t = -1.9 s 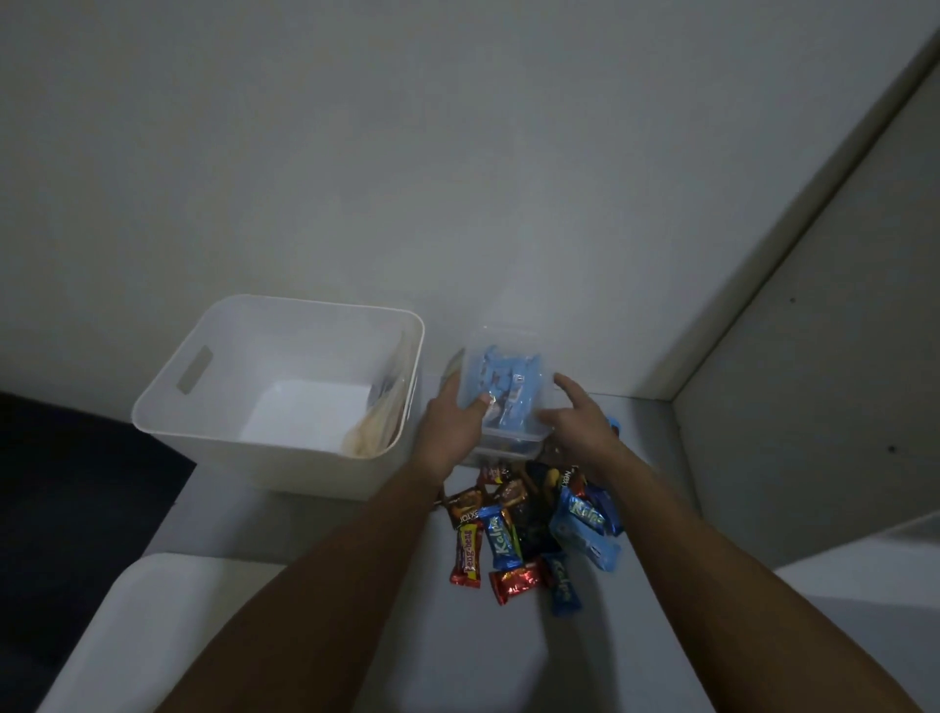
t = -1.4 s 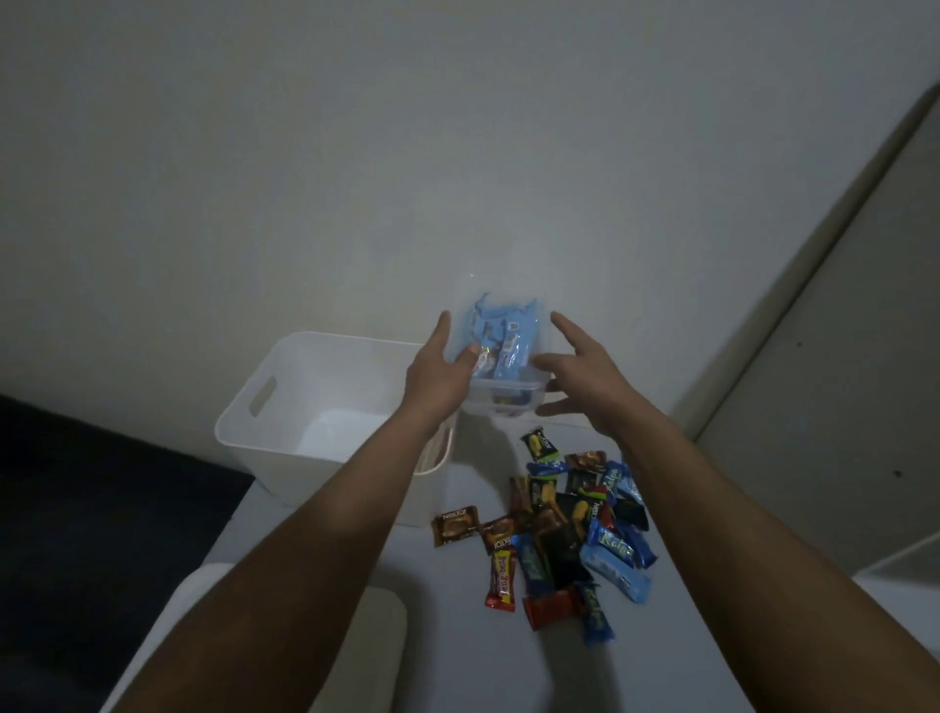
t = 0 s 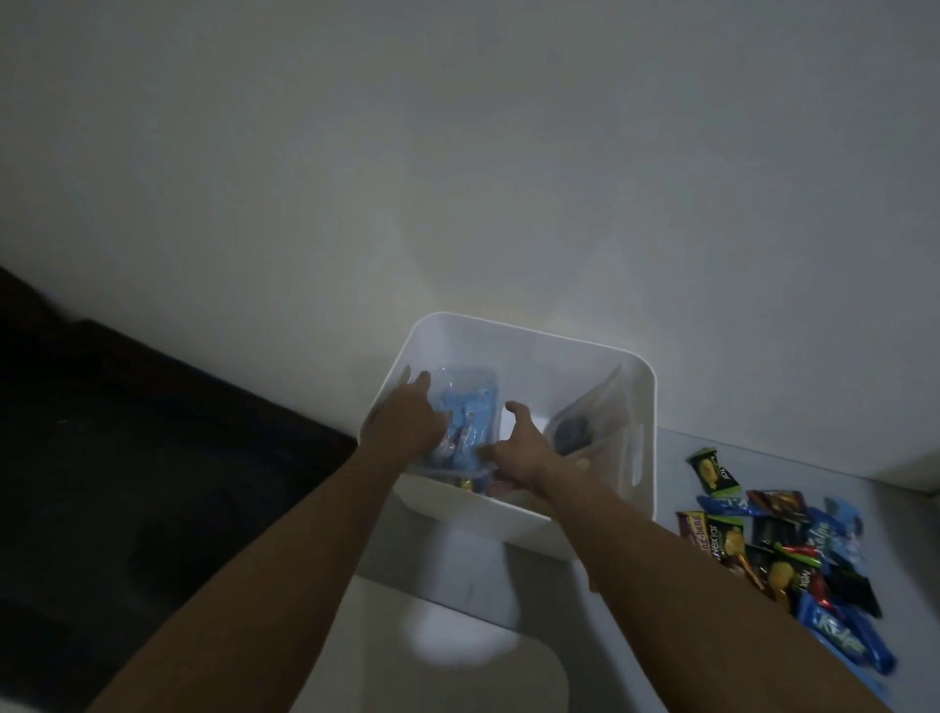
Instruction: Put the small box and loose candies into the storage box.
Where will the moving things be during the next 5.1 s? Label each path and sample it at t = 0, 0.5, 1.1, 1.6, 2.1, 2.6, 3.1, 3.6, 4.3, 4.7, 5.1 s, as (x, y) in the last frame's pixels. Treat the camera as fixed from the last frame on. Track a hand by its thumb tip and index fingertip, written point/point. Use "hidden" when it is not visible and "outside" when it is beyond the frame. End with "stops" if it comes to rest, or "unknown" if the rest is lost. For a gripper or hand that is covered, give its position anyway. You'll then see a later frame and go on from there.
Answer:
small clear box with blue packets: (460, 425) (449, 429) (435, 420) stops
handful of brown, red and blue candies: (692, 621) (692, 621) (692, 621) (682, 616) (651, 594) (658, 600) (664, 610) (707, 555) (523, 411) (514, 464) (514, 464)
handful of blue candies: (843, 635) (843, 635) (843, 635) (817, 655) (798, 617) (799, 621) (821, 626) (816, 568) (575, 410) (539, 440) (539, 440)
left hand: (440, 403)/(425, 370) (414, 410)/(404, 375) (715, 454)/(702, 415) outside/(711, 582) (747, 686)/(713, 604) (730, 676)/(702, 605) (697, 677)/(700, 631) (760, 589)/(765, 560) (560, 434)/(529, 392) (544, 410)/(526, 387) (779, 593)/(758, 535)
right hand: (473, 451)/(501, 403) (468, 457)/(488, 423) (751, 458)/(746, 437) outside/(816, 580) (795, 679)/(788, 603) (811, 670)/(803, 632) (830, 667)/(823, 615) (842, 593)/(835, 553) (577, 414)/(586, 378) (616, 376)/(621, 364) (766, 482)/(768, 467)

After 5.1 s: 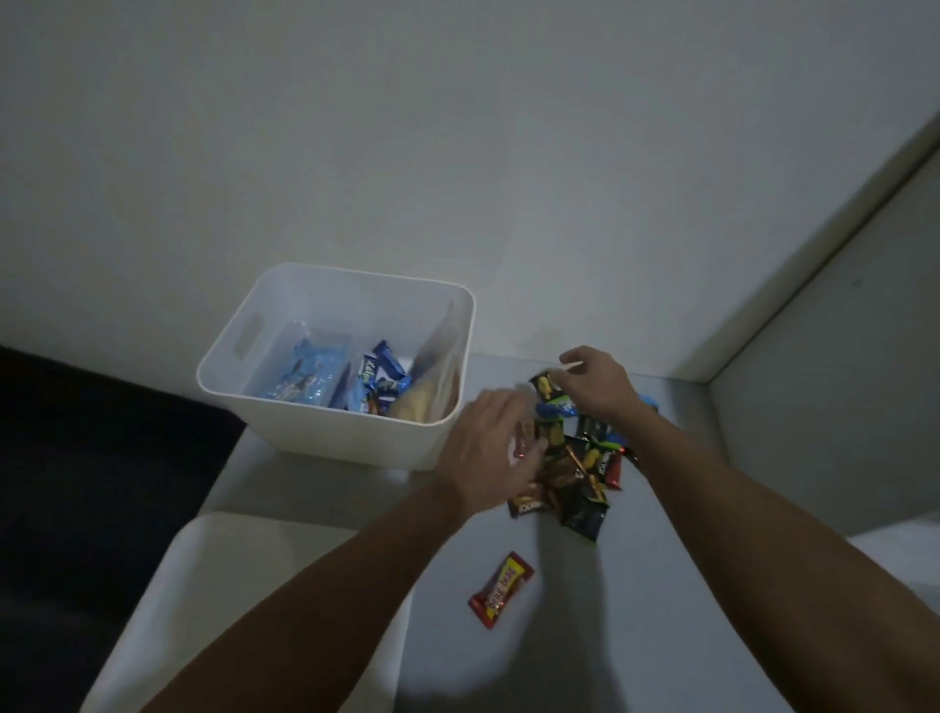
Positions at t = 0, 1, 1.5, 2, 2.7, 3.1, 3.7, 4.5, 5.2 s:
handful of brown and red candies: (538, 482) (530, 470) (534, 475) (541, 471) (554, 460) (504, 352) (375, 365) (379, 397) (379, 397)
handful of black candies: (583, 492) (580, 484) (584, 489) (594, 488) (623, 470) (568, 335) (412, 315) (377, 386) (377, 386)
left hand: (541, 440)/(530, 403) (545, 501)/(541, 459) (554, 491)/(539, 454) (543, 487)/(546, 474) (549, 462)/(550, 457) (485, 361)/(490, 347) (364, 327)/(360, 314) (555, 342)/(537, 324) (609, 472)/(580, 405)
right hand: (552, 370)/(560, 362) (576, 506)/(576, 464) (580, 505)/(583, 468) (592, 504)/(592, 476) (633, 495)/(630, 461) (572, 358)/(577, 326) (396, 319)/(417, 295) (599, 338)/(609, 334) (618, 437)/(639, 397)

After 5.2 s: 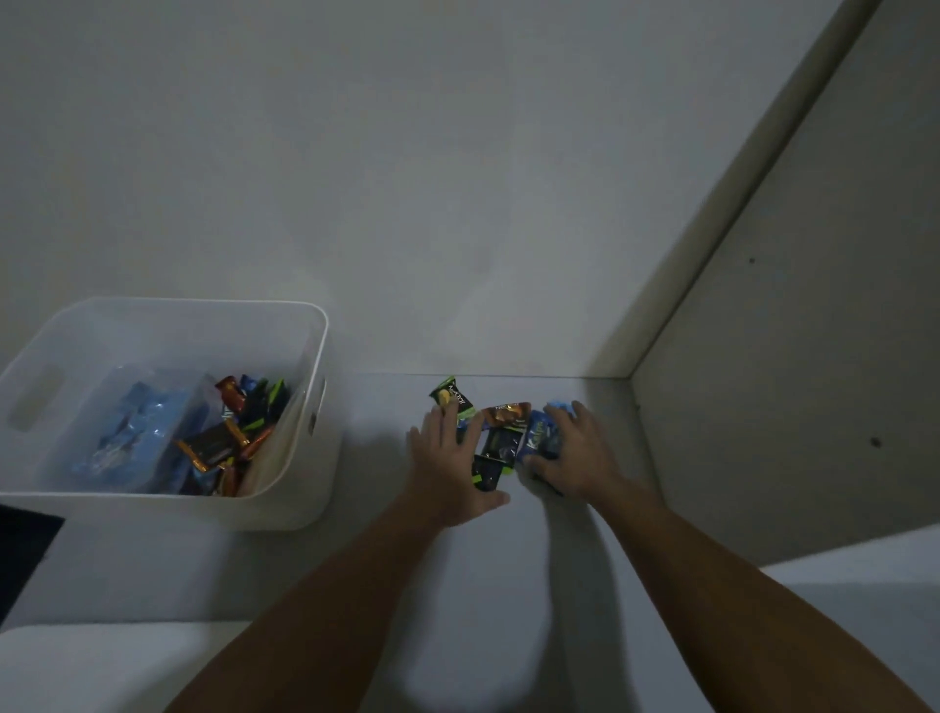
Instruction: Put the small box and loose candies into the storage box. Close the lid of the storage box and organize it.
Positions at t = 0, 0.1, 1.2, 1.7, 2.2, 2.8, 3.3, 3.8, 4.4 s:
handful of black-green and blue candies: (470, 434) (474, 432) (465, 425) (472, 429) (462, 389) (210, 389) (153, 453) stops
handful of blue and brown candies: (539, 432) (537, 433) (523, 429) (525, 422) (522, 364) (282, 334) (257, 413) stops
left hand: (510, 504)/(479, 424) (512, 500)/(481, 415) (472, 451)/(473, 409) (460, 437)/(463, 430) (441, 393)/(442, 387) (185, 388)/(186, 378) (72, 374)/(118, 372) outside outside
right hand: (523, 458)/(547, 406) (520, 460)/(545, 403) (517, 437)/(525, 421) (523, 431)/(528, 425) (514, 368)/(521, 367) (244, 332)/(259, 341) (186, 310)/(224, 343) (157, 404)/(189, 440) outside

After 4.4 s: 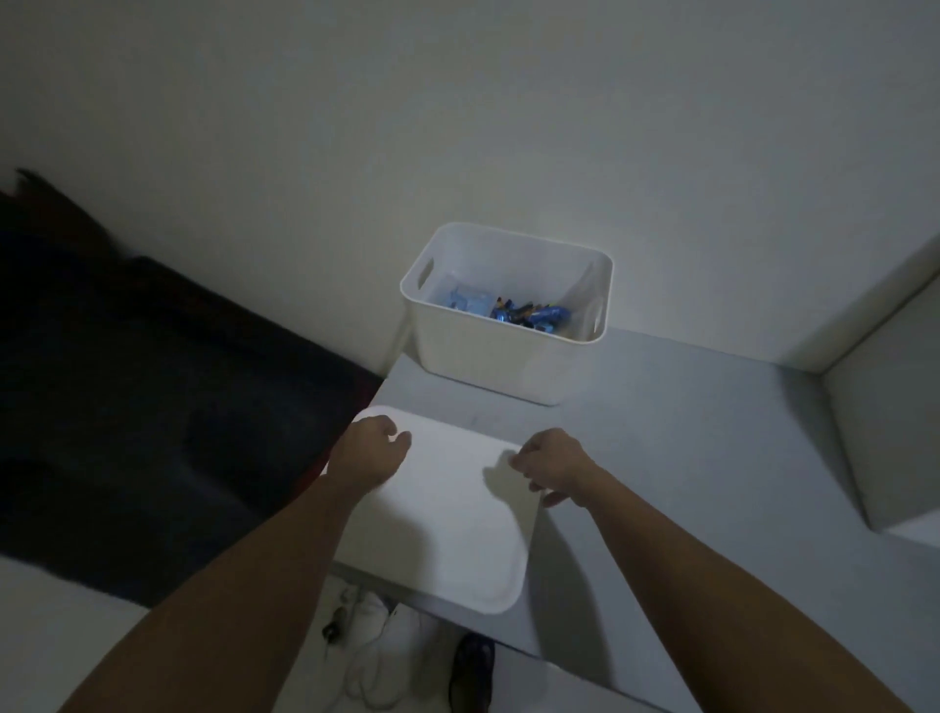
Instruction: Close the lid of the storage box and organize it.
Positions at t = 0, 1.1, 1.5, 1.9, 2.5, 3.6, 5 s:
white storage box lid: (430, 507) (428, 437) (437, 349) (487, 306) (511, 303) (514, 302) (508, 297)
left hand: (405, 435)/(393, 445) (321, 454)/(307, 425) (318, 369)/(304, 330) (393, 303)/(390, 299) (431, 275)/(427, 265) (475, 271)/(450, 247) (489, 269)/(467, 245)
right hand: (512, 457)/(523, 468) (524, 478)/(536, 442) (558, 389)/(559, 361) (608, 321)/(606, 304) (603, 293)/(610, 285) (562, 292)/(583, 287) (545, 282)/(575, 265)

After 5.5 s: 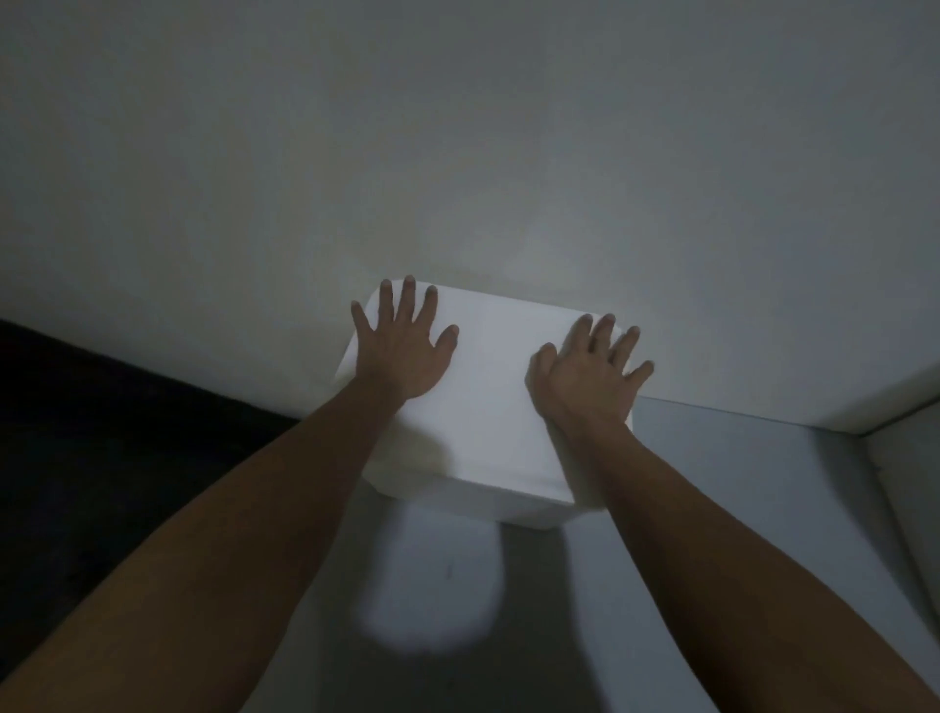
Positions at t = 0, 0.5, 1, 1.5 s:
left hand: (450, 325)/(429, 286) (449, 335)/(440, 309) (443, 347)/(420, 300) (446, 399)/(413, 345)
right hand: (552, 349)/(593, 319) (548, 349)/(573, 318) (554, 362)/(584, 330) (543, 407)/(576, 368)

